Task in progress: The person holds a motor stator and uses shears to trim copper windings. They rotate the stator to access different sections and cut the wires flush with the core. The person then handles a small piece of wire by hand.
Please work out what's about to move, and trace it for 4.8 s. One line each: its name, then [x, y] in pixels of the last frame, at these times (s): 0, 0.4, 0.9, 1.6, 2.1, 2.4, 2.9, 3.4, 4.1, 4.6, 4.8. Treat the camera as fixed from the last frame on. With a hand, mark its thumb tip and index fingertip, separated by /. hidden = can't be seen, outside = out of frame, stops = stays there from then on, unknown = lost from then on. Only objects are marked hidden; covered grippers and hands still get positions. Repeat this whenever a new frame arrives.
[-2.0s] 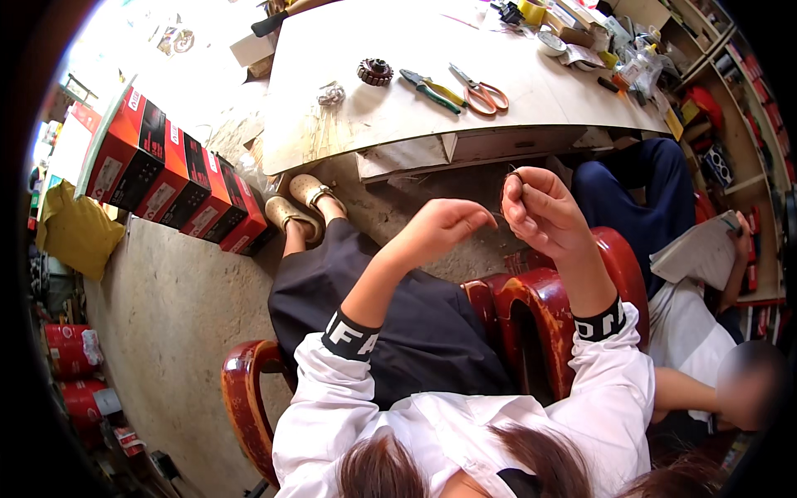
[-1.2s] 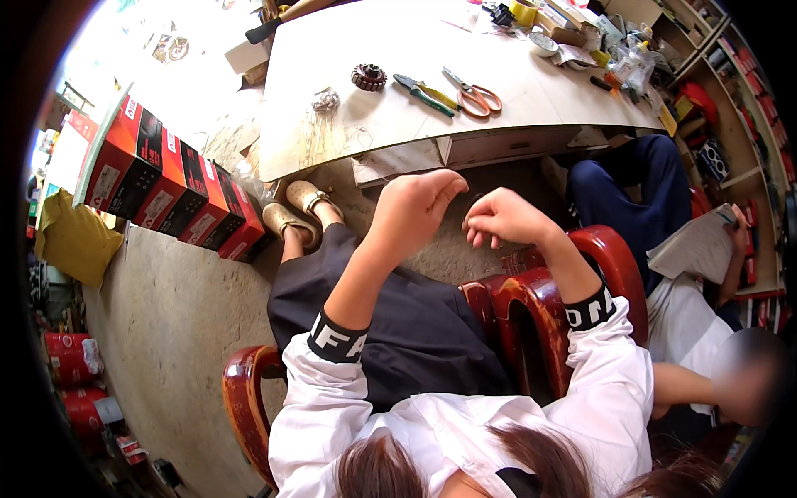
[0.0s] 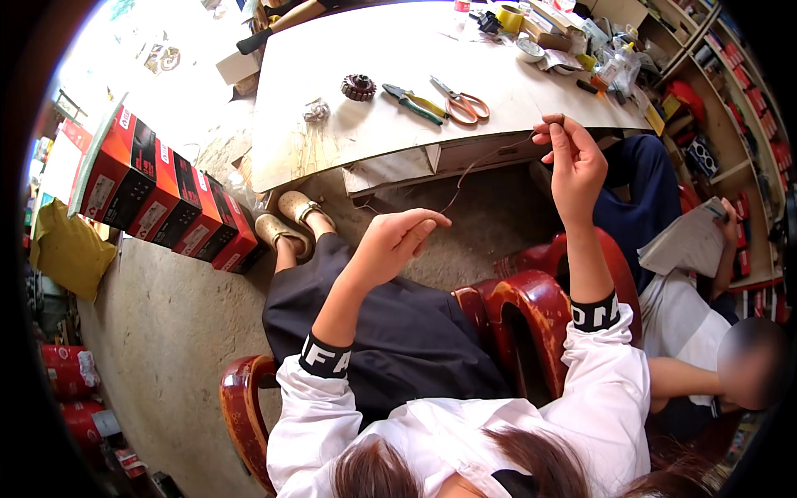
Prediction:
thin copper wire coil: [517, 142] [508, 146] [522, 154] [508, 151] [488, 221] [513, 141] [476, 168] [475, 227] [457, 224] [450, 229] [442, 209]
left hand: [434, 229]/[444, 222] [427, 208]/[422, 194] [424, 207]/[415, 199] [385, 194]/[382, 189] [394, 183]/[404, 185] [456, 228]/[465, 229] [459, 235]/[471, 231] [427, 213]/[441, 221] [448, 248]/[448, 209] [453, 243]/[442, 218] [444, 218]/[433, 200]
right hand: [555, 124]/[545, 117] [536, 133]/[526, 124] [559, 140]/[547, 122] [515, 160]/[498, 140] [521, 234]/[499, 244] [518, 169]/[505, 111] [485, 190]/[461, 152] [486, 236]/[474, 246] [467, 229]/[455, 237] [458, 228]/[449, 229] [458, 210]/[446, 202]

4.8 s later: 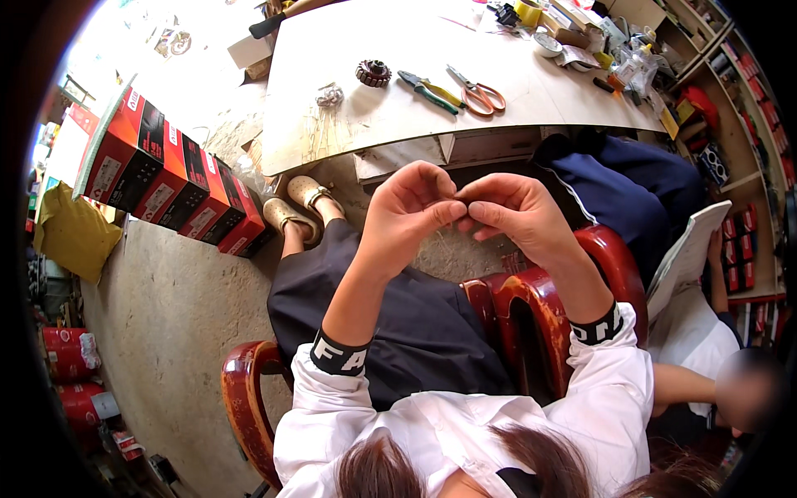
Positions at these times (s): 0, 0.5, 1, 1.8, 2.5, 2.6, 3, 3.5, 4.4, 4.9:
thin copper wire coil: [458, 199] [462, 214] [491, 183] [454, 256] [463, 189] [468, 184] [477, 175] [473, 176] [492, 168] [490, 166]
left hand: [460, 209]/[449, 190] [463, 228]/[458, 198] [431, 221]/[440, 212] [442, 214]/[446, 211] [469, 252]/[479, 253] [475, 256]/[486, 258] [483, 248]/[493, 241] [478, 239]/[485, 226] [502, 246]/[512, 256] [486, 237]/[490, 219]
right hand: [475, 202]/[462, 192] [481, 188]/[460, 222] [512, 173]/[488, 191] [463, 281]/[455, 266] [479, 207]/[472, 186] [482, 200]/[478, 179] [485, 191]/[488, 171] [485, 192]/[485, 173] [500, 186]/[507, 167] [499, 184]/[504, 162]

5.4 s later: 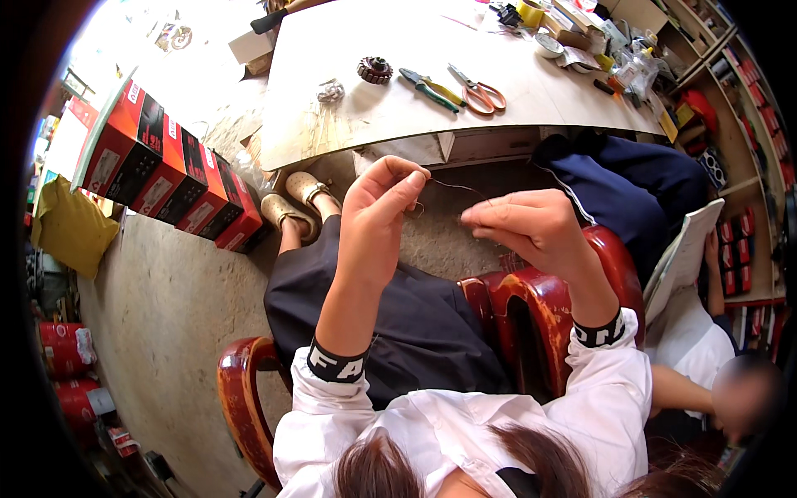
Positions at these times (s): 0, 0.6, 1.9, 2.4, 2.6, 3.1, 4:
thin copper wire coil: [468, 212] [477, 195] [483, 193] [488, 199] [494, 207] [472, 233] [518, 162]
left hand: [419, 178]/[425, 174] [463, 205]/[459, 183] [462, 206]/[477, 168] [483, 239]/[483, 162] [476, 242]/[503, 165] [434, 191]/[438, 192] [479, 218]/[492, 221]
right hand: [481, 229]/[476, 215] [496, 189]/[470, 195] [501, 194]/[481, 208] [502, 189]/[473, 208] [509, 215]/[481, 240] [482, 242]/[473, 250] [536, 160]/[496, 141]

